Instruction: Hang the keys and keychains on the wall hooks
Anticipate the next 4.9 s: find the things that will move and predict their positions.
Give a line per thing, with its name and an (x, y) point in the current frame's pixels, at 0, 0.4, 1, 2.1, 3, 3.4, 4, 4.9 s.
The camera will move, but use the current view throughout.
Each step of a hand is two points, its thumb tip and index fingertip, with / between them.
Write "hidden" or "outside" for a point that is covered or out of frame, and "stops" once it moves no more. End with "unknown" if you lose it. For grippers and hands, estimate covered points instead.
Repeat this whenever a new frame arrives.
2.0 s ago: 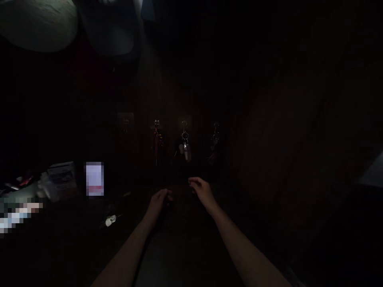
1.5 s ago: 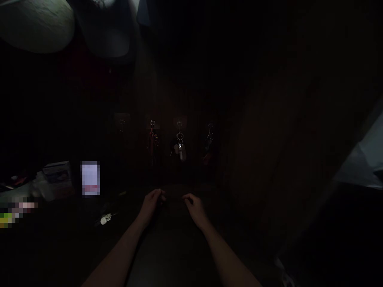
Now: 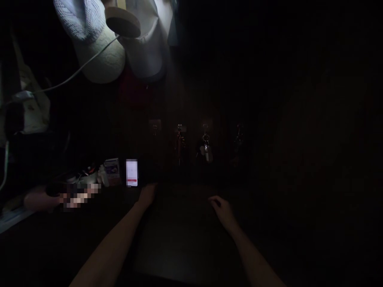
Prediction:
small key on a ring: (164, 190) (172, 192) (186, 194) (192, 197) (175, 183) (159, 162) (155, 134) (155, 140)
left hand: (158, 189)/(162, 187) (164, 190)/(164, 189) (184, 190)/(187, 189) (188, 189)/(192, 194) (172, 179)/(172, 176) (159, 159)/(157, 156) (155, 136)/(151, 131) (161, 153)/(157, 149)
right hand: (211, 200)/(207, 201) (211, 200)/(207, 201) (203, 202)/(199, 195) (199, 199)/(196, 199) (200, 197)/(198, 200) (200, 197)/(198, 201) stops

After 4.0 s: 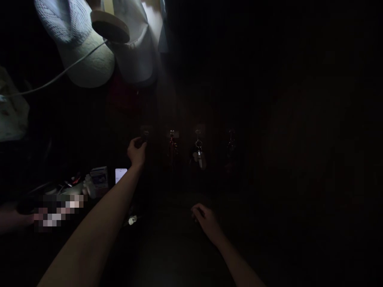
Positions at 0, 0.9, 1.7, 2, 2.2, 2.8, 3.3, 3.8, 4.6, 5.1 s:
small dark key on a ring: hidden hidden hidden hidden hidden (133, 209) (167, 211) (179, 215) stops
left hand: (145, 143)/(142, 138) (152, 161)/(148, 157) (155, 199)/(155, 193) (137, 200)/(139, 195) (135, 202)/(137, 197) (155, 208)/(158, 208) (170, 207)/(169, 211) (178, 211)/(176, 215) stops
right hand: (193, 207)/(192, 214) (193, 209)/(191, 215) (192, 209)/(191, 216) (192, 210)/(191, 216) (192, 210)/(191, 216) (191, 210)/(190, 217) (190, 212)/(187, 216) (182, 221)/(180, 215) (185, 217)/(182, 214) (187, 211)/(184, 212)

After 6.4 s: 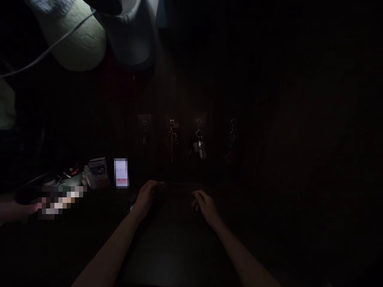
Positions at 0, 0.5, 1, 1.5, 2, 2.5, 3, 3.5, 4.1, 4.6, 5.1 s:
small dark key on a ring: (160, 186) (145, 160) (144, 133) (145, 135) (145, 136) (145, 136) hidden hidden hidden hidden hidden
silver key on a ring: hidden hidden hidden hidden hidden hidden hidden hidden (159, 195) (183, 198) (187, 199)
left hand: (156, 182)/(158, 184) (140, 154)/(143, 154) (141, 132)/(140, 131) (146, 135)/(141, 132) (147, 147)/(142, 144) (143, 171)/(139, 169) (133, 191)/(132, 189) (139, 204)/(146, 202) (158, 191)/(161, 193) (181, 190)/(180, 191) (183, 192)/(184, 193)
right hand: (195, 191)/(191, 195) (194, 194)/(191, 196) (194, 195)/(191, 196) (194, 195)/(191, 197) (194, 195)/(191, 198) (193, 196)/(191, 198) (193, 197)/(190, 198) (193, 197)/(190, 199) (193, 197)/(190, 199) (190, 200)/(189, 197) (192, 197)/(190, 200)

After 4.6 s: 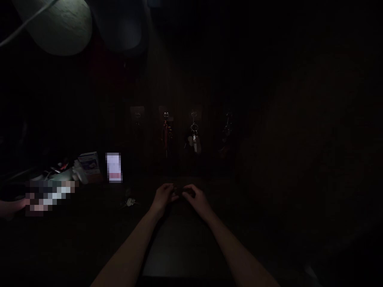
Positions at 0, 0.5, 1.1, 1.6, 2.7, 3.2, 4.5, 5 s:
silver key on a ring: (177, 192) (181, 192) (184, 193) (186, 194) (187, 191) (172, 188) (136, 124) (138, 127)
left hand: (175, 184)/(174, 185) (177, 186)/(177, 187) (179, 186)/(181, 187) (188, 199)/(188, 193) (180, 187)/(182, 184) (170, 183)/(172, 185) (135, 121)/(135, 121) (136, 126)/(136, 126)
right hand: (183, 193)/(183, 190) (186, 190)/(184, 193) (188, 186)/(190, 195) (187, 187)/(191, 197) (193, 182)/(192, 191) stops

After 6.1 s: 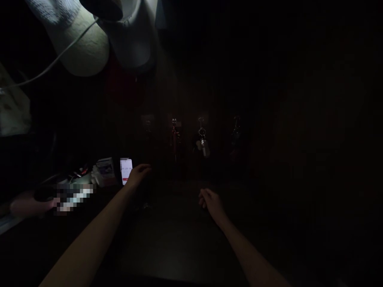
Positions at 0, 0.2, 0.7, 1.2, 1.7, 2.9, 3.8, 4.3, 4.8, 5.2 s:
shiny silver keys on a ring: (146, 206) (146, 206) (146, 206) (174, 205) (185, 208) (185, 201) (189, 204) (188, 206) (185, 207) (177, 199)
left hand: (151, 169)/(151, 167) (150, 181)/(151, 180) (144, 202)/(145, 195) (173, 203)/(175, 196) (175, 201)/(180, 196) (183, 201)/(185, 198) (189, 208)/(191, 199) (190, 212)/(189, 202) (184, 204)/(182, 198) (175, 197)/(177, 188)
right hand: (201, 188)/(200, 197) (201, 188)/(200, 198) (200, 188)/(199, 198) (200, 189)/(199, 198) (191, 208)/(187, 207) (190, 202)/(189, 204) (193, 196)/(192, 200) stops

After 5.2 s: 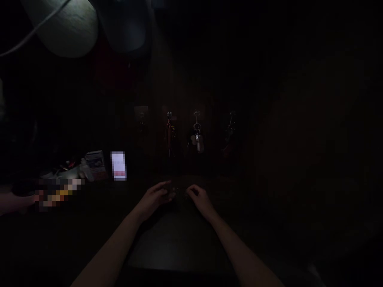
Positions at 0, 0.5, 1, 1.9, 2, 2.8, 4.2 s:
shiny silver keys on a ring: (171, 193) (156, 171) (143, 143) (141, 130) (140, 131) (142, 127) (142, 127)
left hand: (168, 191)/(170, 182) (151, 164)/(155, 163) (139, 137)/(142, 137) (141, 124)/(142, 126) (140, 127)/(141, 129) (161, 174)/(162, 175) (173, 193)/(176, 189)
right hand: (187, 189)/(187, 193) (187, 189)/(187, 194) (187, 189)/(187, 194) (187, 189)/(187, 194) (187, 189)/(187, 194) (186, 189)/(187, 195) (190, 197)/(186, 193)

